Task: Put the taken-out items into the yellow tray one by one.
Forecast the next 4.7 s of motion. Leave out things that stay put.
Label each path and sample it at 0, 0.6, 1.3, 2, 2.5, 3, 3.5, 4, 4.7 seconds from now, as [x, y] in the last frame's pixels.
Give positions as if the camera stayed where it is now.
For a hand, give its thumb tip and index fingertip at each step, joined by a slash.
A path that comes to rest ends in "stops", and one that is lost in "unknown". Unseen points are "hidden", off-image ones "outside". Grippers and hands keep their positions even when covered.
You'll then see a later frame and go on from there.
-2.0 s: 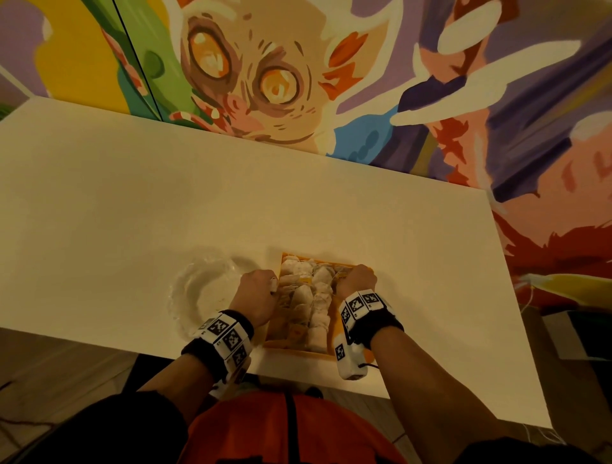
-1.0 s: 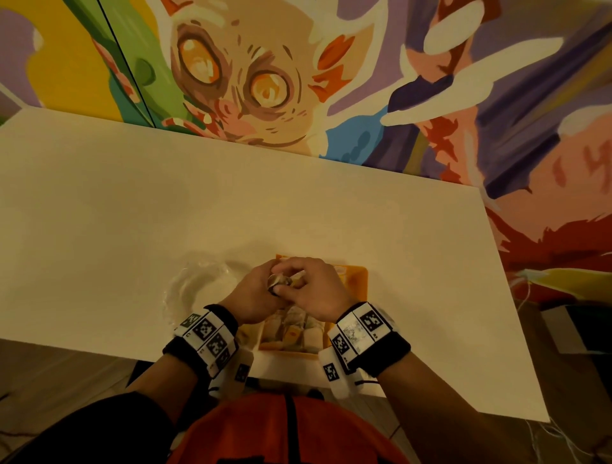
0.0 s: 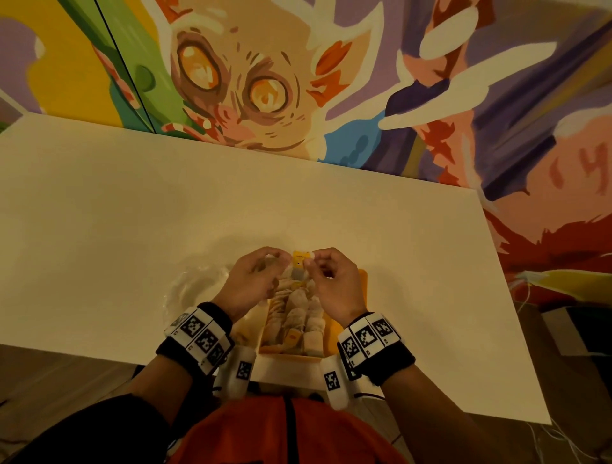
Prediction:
white tea bag with yellow tag: [301, 261] [299, 267] [299, 276] [339, 281] [336, 280] [334, 281] [337, 282] [340, 284] hidden
white tea bag: hidden hidden hidden hidden hidden hidden [251, 295] [305, 319] [315, 292]
left hand: [286, 256]/[291, 262] [291, 263]/[291, 265] [290, 271]/[293, 270] [276, 291]/[268, 288] [268, 296]/[266, 300] [269, 295]/[266, 296] [253, 268]/[256, 276] [293, 305]/[298, 310] [305, 295]/[307, 296]
right hand: [307, 259]/[309, 259] [296, 270]/[296, 274] [291, 280]/[287, 280] [349, 288]/[352, 279] [340, 291]/[339, 293] [338, 285]/[338, 291] [298, 290]/[297, 277] [313, 310]/[310, 308] [314, 296]/[314, 287]

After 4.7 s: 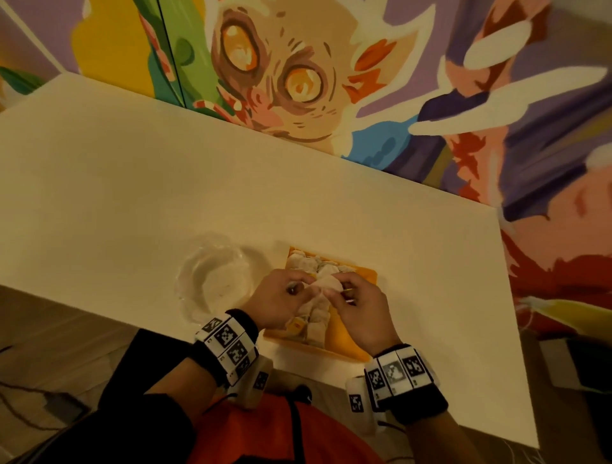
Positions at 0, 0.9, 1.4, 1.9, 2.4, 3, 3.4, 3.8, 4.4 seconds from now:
white tea bag: [327, 284] [352, 286] [344, 297] [341, 293] [341, 293] [341, 282] [342, 280] [341, 278] [346, 288]
left hand: [317, 286]/[318, 288] [288, 289]/[280, 280] [285, 293]/[275, 287] [282, 293]/[274, 289] stops
right hand: [326, 288]/[327, 279] [355, 291]/[355, 290] [351, 290]/[367, 277] [335, 303]/[341, 292] [342, 300]/[347, 286] [344, 295]/[344, 288] [346, 292]/[340, 291] [346, 285]/[348, 281] [353, 296]/[356, 290]

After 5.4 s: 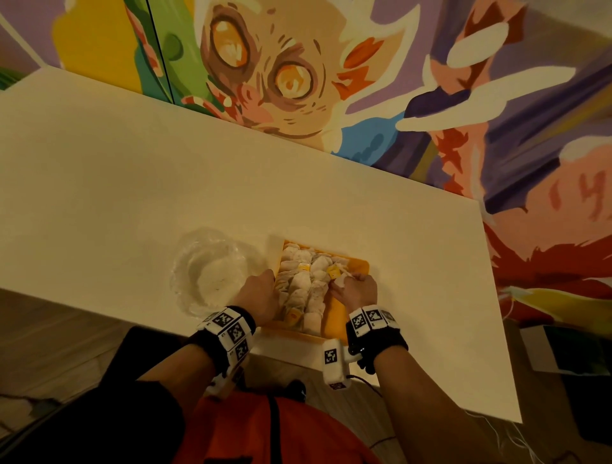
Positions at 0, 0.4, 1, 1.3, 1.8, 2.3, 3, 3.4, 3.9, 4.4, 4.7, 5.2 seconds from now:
white tea bag: hidden hidden hidden hidden hidden hidden [280, 275] [290, 285] [306, 264] [315, 267] [321, 266] [337, 283]
left hand: [277, 289]/[271, 284] [279, 290]/[273, 285] [277, 289]/[271, 285] [280, 289]/[272, 285] [277, 289]/[271, 285] [278, 291]/[272, 284] [295, 289]/[299, 254] [299, 296]/[309, 252] [295, 252]/[303, 248] [313, 255]/[318, 249] [306, 257]/[310, 252] [281, 287]/[276, 276]
right hand: [340, 280]/[346, 276] [348, 286]/[353, 277] [335, 285]/[347, 273] [344, 276]/[344, 272] [343, 281]/[349, 274] [343, 284]/[353, 269] [333, 263]/[330, 259] [297, 283]/[299, 278] [313, 271]/[318, 269] [305, 268]/[306, 267] [320, 273]/[316, 279] [348, 286]/[355, 275]

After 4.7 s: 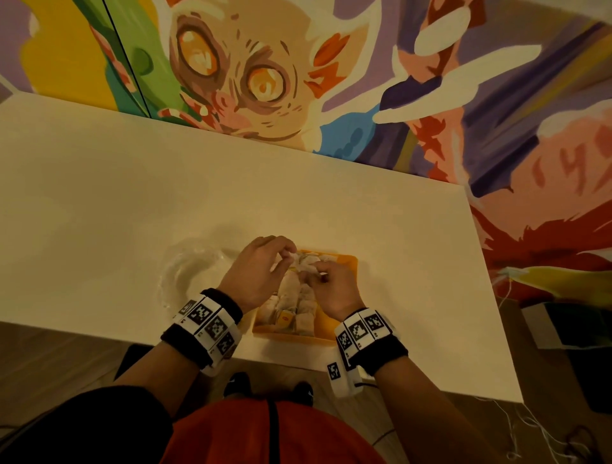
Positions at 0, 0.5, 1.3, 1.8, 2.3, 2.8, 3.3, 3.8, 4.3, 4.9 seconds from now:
clear plastic bag: [195, 277] [195, 277] [195, 277] [190, 282] [177, 302] [182, 302] [194, 301] [189, 305] [189, 294] [196, 294]
white tea bag: [307, 266] [327, 281] [327, 271] stops
bunch of tea bags: hidden hidden hidden hidden [207, 307] [204, 296] [216, 283] [200, 291] [209, 288] [197, 292]
left hand: [289, 258]/[293, 253] [269, 291]/[264, 280] [265, 290]/[264, 277] [191, 307]/[195, 292] [200, 329]/[192, 296] [213, 319]/[203, 285] [216, 304]/[216, 289] [185, 294]/[190, 291] [213, 299]/[202, 281] [174, 279]/[179, 288]
right hand: [306, 273]/[303, 279] [337, 283]/[344, 271] [326, 284]/[331, 285] [244, 284]/[249, 300] [217, 299]/[225, 297] [224, 290]/[227, 280] [214, 295]/[219, 275] [230, 293]/[231, 278] [228, 293]/[234, 284] [220, 283]/[237, 271]

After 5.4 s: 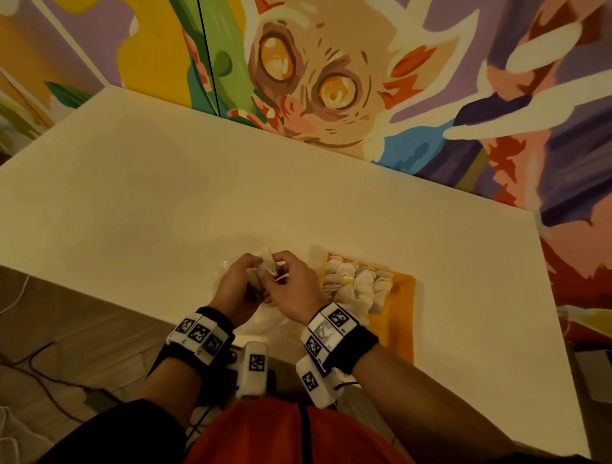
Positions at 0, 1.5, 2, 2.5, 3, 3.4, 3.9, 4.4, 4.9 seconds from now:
bunch of tea bags: [262, 272] [326, 299] [348, 287] [336, 291] [335, 291] [334, 290] [334, 291] [337, 294] [368, 312]
white tea bag: hidden [347, 281] [367, 294] [379, 307] [374, 301] [378, 289] [382, 287] stops
left hand: [262, 260]/[279, 268] [344, 277]/[343, 278] [361, 287]/[354, 294] [349, 291]/[344, 296] [348, 292]/[343, 297] [349, 291]/[341, 296] [348, 292]/[341, 296] [350, 299]/[350, 298] [385, 322]/[384, 324]
right hand: [259, 270]/[265, 260] [357, 291]/[360, 294] [376, 295]/[376, 292] [393, 314]/[388, 307] [379, 292]/[380, 295] [384, 297]/[377, 297] [390, 301]/[386, 306] [387, 291]/[381, 273] [386, 309]/[384, 308]

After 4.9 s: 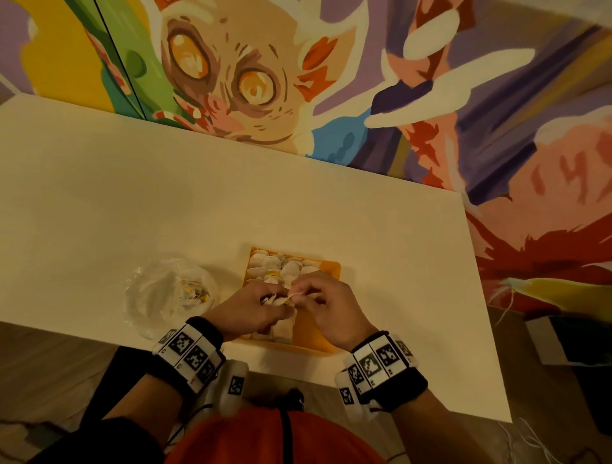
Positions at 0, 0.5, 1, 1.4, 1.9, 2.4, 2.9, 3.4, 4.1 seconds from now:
bunch of tea bags: [273, 299] [280, 306] [255, 294] [255, 292] [253, 290] [252, 289] [262, 294] [253, 293] [254, 275]
white tea bag with yellow tag: [289, 298] [301, 299] [313, 300] [309, 304] [308, 296] [307, 292] hidden hidden hidden
white tea bag: hidden hidden hidden hidden hidden hidden [272, 289] [276, 287] [288, 271]
left hand: [295, 307]/[294, 310] [307, 306]/[304, 306] [272, 291]/[275, 295] [269, 290]/[272, 292] [269, 289]/[273, 291] [270, 289]/[274, 288] [283, 307]/[285, 280] [281, 291]/[281, 290] [280, 269]/[283, 266]
right hand: [294, 295]/[290, 293] [301, 300]/[299, 292] [315, 295]/[314, 291] [315, 305]/[316, 295] [307, 294]/[319, 279] [310, 292]/[320, 277] [271, 292]/[260, 281] [289, 280]/[283, 277] [288, 274]/[288, 268]

